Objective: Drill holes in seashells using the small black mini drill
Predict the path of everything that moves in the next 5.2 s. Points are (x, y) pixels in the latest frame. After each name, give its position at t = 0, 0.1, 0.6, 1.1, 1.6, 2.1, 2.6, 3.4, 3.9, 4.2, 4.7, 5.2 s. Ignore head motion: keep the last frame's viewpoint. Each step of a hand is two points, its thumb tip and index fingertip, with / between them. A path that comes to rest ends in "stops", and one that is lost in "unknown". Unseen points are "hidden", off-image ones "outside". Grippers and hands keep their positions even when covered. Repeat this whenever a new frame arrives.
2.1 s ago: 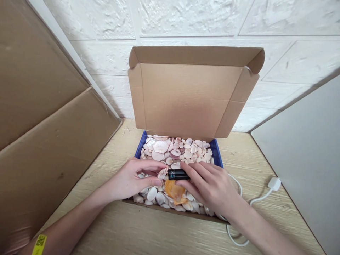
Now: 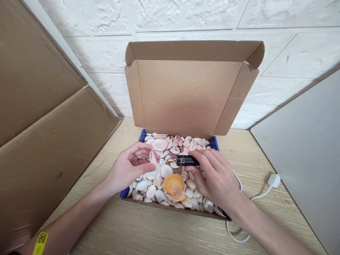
small pink-and-white seashell: (153, 158) (152, 158) (153, 158) (152, 156) (153, 157) (155, 159) (158, 162) stops
left hand: (158, 167)/(153, 153) (158, 167)/(153, 154) (158, 165)/(152, 152) (158, 160)/(151, 153) (158, 162)/(155, 155) (158, 163)/(157, 157) (160, 165)/(162, 157) (160, 166)/(162, 157) (160, 166)/(161, 159) (160, 166)/(160, 159) stops

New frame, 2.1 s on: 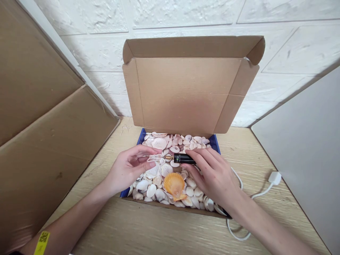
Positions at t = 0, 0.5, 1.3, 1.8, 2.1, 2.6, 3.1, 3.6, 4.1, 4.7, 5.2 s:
left hand: (158, 162)/(156, 156) (160, 164)/(162, 156) (160, 165)/(162, 156) (159, 165)/(161, 158) (160, 165)/(159, 158) (160, 164)/(154, 158) (160, 165)/(157, 158) (160, 166)/(151, 160) (160, 166)/(153, 157) (160, 166)/(150, 159) (160, 165)/(153, 157)

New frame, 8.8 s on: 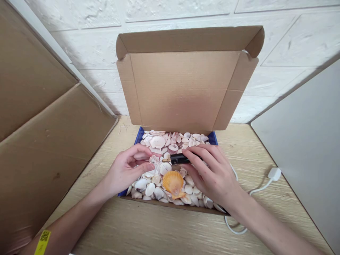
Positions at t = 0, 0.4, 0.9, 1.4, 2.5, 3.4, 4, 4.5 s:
left hand: (157, 164)/(151, 158) (157, 164)/(152, 158) (157, 164)/(152, 158) (158, 164)/(151, 157) (158, 164)/(150, 158) (158, 168)/(162, 160) (157, 168)/(161, 160) (158, 170)/(164, 162)
right hand: (185, 163)/(183, 152) (185, 163)/(182, 153) (186, 163)/(183, 153) (186, 163)/(183, 153) (185, 163)/(181, 153) (187, 163)/(184, 153) (183, 167)/(183, 155) (182, 170)/(181, 157)

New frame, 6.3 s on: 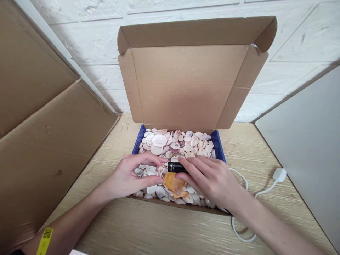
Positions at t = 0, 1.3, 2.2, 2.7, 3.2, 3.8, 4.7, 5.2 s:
small black mini drill: (179, 167) (179, 167) (179, 166) (179, 166) (179, 164) (183, 160) stops
small pink-and-white seashell: (161, 170) (163, 172) (163, 171) (162, 171) (159, 163) (158, 162) (156, 160) (157, 166)
left hand: (162, 179)/(162, 167) (160, 181)/(160, 173) (160, 179)/(160, 171) (160, 180)/(160, 171) (160, 168)/(164, 160) (159, 166)/(166, 156) (158, 164)/(167, 153) (158, 169)/(168, 163)
right hand: (179, 174)/(180, 161) (179, 173)/(181, 160) (179, 173)/(181, 160) (179, 173)/(181, 160) (181, 171)/(181, 159) (187, 165)/(184, 155) (188, 163)/(184, 153) (186, 166)/(185, 154)

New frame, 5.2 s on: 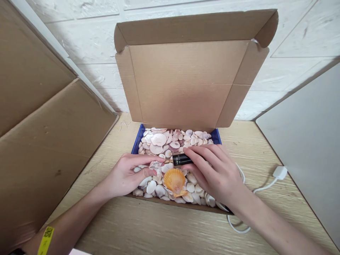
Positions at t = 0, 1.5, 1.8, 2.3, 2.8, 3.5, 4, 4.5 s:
right hand: (185, 165)/(184, 153) (188, 166)/(180, 157) (191, 168)/(182, 160) (188, 162)/(186, 152) (193, 164)/(186, 156) (190, 166)/(182, 155) (184, 167)/(183, 154) (186, 168)/(184, 157)

